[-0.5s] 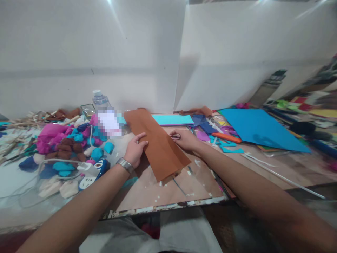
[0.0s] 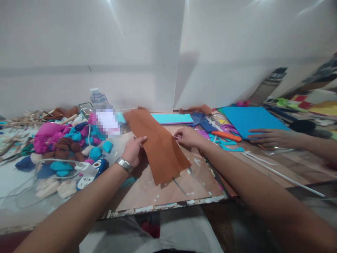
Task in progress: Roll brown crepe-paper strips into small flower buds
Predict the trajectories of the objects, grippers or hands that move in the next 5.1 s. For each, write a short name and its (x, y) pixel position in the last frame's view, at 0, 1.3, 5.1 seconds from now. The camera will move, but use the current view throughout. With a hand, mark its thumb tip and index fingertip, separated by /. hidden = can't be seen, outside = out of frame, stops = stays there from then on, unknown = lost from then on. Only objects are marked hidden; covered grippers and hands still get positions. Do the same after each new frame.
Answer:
pink-handled scissors: (178, 136) (184, 184) (187, 192)
left hand: (149, 137)/(147, 134) (148, 140)/(156, 139) (156, 142)/(161, 144)
right hand: (174, 139)/(175, 139) (190, 191)/(186, 201) (183, 188)/(194, 215)

